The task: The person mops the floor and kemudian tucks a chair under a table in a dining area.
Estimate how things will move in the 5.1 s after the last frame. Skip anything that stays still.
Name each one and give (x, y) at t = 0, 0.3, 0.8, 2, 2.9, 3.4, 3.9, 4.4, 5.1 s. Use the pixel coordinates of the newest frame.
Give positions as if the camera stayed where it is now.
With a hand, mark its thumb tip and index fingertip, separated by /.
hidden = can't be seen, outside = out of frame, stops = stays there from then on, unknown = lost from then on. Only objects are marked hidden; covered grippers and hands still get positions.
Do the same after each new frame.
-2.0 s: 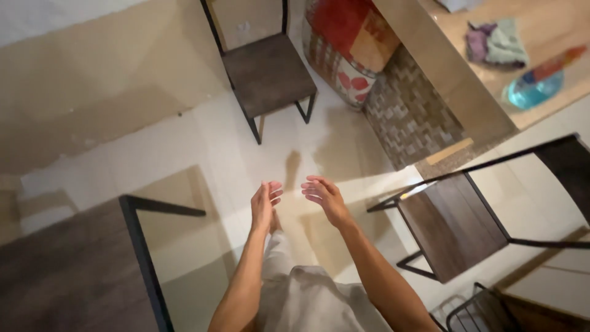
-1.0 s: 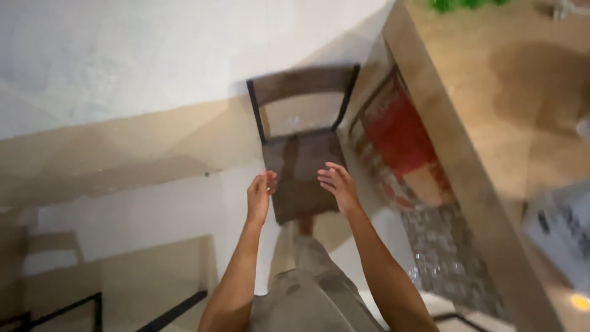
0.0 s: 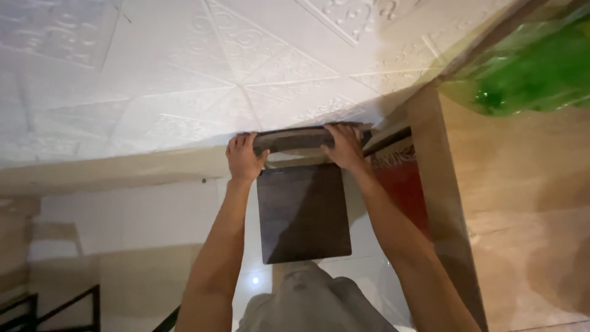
dark wooden chair with black metal frame: (302, 196) (302, 196) (307, 212) (284, 251) (242, 259) (210, 264) (186, 259) (179, 254) (182, 246)
left hand: (269, 151)/(255, 133) (266, 154)/(253, 139) (263, 186)/(254, 179) (182, 328)/(168, 313) outside outside outside outside outside
right hand: (322, 148)/(326, 124) (320, 149)/(328, 130) (326, 189)/(342, 171) (261, 313)/(257, 294) outside outside outside outside/(20, 323) (35, 323)/(41, 305)

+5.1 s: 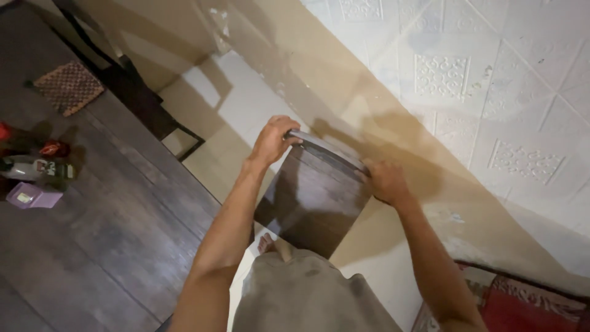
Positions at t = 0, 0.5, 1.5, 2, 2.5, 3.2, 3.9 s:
dark wooden chair with black metal frame: (316, 189) (290, 166) (279, 122) (258, 122) (242, 124) (216, 137) (208, 135)
left hand: (301, 144)/(297, 130) (253, 102)/(256, 99) (361, 126)/(325, 99) (331, 116)/(305, 98) (307, 118)/(273, 102) (280, 151)/(255, 137) (269, 112)/(239, 114)
right hand: (358, 173)/(364, 165) (328, 157)/(334, 145) (304, 88)/(310, 89) (279, 81)/(278, 76) (262, 87)/(261, 85) (247, 115)/(247, 113) (206, 75)/(212, 83)

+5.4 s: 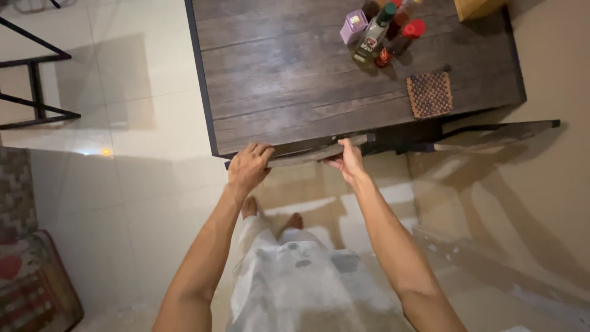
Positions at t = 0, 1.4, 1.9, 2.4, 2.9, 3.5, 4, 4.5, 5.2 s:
dark wooden chair with black metal frame: (300, 153) (260, 115) stops
left hand: (269, 170)/(272, 150) (130, 167)/(108, 153) (22, 173)/(17, 164) outside outside outside outside outside outside
right hand: (341, 139)/(333, 142) (155, 163)/(150, 142) (63, 149)/(56, 130) (22, 68)/(17, 49) outside outside outside outside outside

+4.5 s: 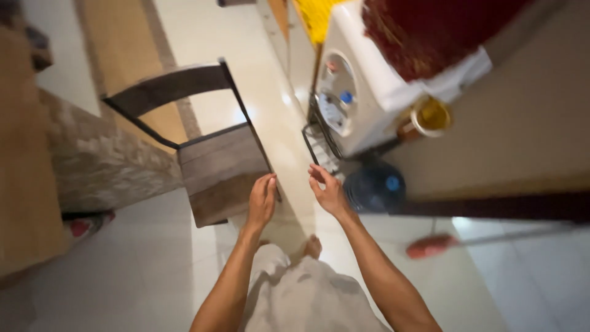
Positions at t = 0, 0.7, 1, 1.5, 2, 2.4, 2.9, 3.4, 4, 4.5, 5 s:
dark wooden chair with black metal frame: (214, 155) (214, 155) (214, 155) (214, 162) (226, 165) (226, 186) (233, 221) (262, 270) (310, 310) outside outside
left hand: (272, 181)/(273, 175) (198, 120)/(208, 121) (192, 112)/(207, 111) (185, 95)/(202, 95) (187, 93)/(195, 89) (186, 124)/(195, 115) (198, 175)/(211, 159) (232, 240)/(237, 229) (293, 304)/(288, 288) outside/(324, 308) outside
right hand: (311, 179)/(311, 165) (227, 98)/(224, 84) (200, 70)/(194, 57) (158, 61)/(152, 57) (176, 84)/(156, 85) (172, 114)/(150, 118) (177, 167)/(149, 177) (212, 246)/(183, 261) outside outside outside

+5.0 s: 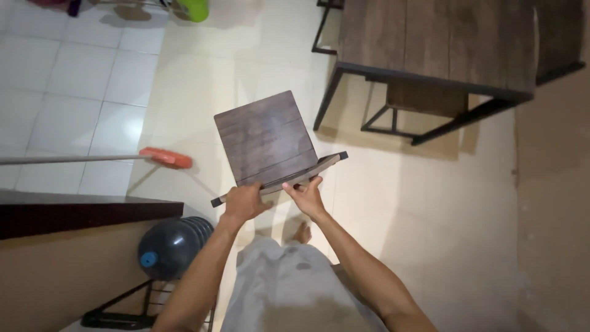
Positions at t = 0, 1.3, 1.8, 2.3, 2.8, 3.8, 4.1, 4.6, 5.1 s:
dark wooden chair with black metal frame: (270, 149) (229, 82) (219, 73) (218, 56) (227, 36) (249, 7) (252, 4) outside outside
left hand: (273, 209)/(261, 190) (203, 87)/(191, 87) (188, 75)/(176, 76) (181, 49)/(172, 48) (185, 14)/(182, 13) outside outside outside outside
right hand: (286, 184)/(306, 178) (230, 118)/(251, 117) (216, 106)/(237, 103) (205, 85)/(226, 86) (197, 57)/(218, 66) (206, 4)/(216, 18) outside/(220, 9) (227, 4)/(229, 13) (228, 0)/(233, 8)

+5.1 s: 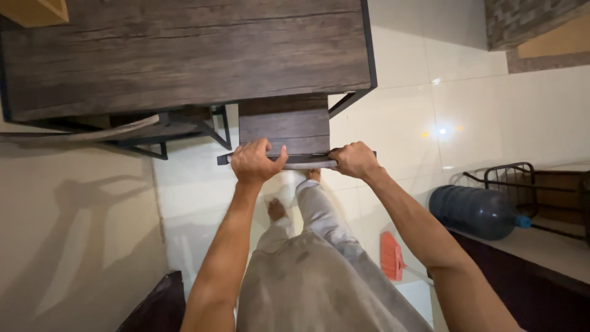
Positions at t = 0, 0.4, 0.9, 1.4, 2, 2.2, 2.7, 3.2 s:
dark wooden chair with black metal frame: (288, 136) (286, 132) (295, 116) (304, 106) (305, 99) (307, 97) (307, 95) (308, 101)
left hand: (281, 147)/(267, 152) (277, 138)/(264, 142) (289, 118)/(276, 124) (289, 102)/(276, 108) (287, 87)/(274, 95) (287, 85)/(273, 94) (285, 85)/(274, 90) (295, 101)/(285, 95)
right hand: (328, 165)/(334, 160) (327, 160)/(330, 151) (334, 136)/(339, 128) (336, 121)/(340, 113) (333, 106)/(338, 102) (333, 105)/(338, 100) (331, 103)/(335, 96) (334, 107)/(336, 79)

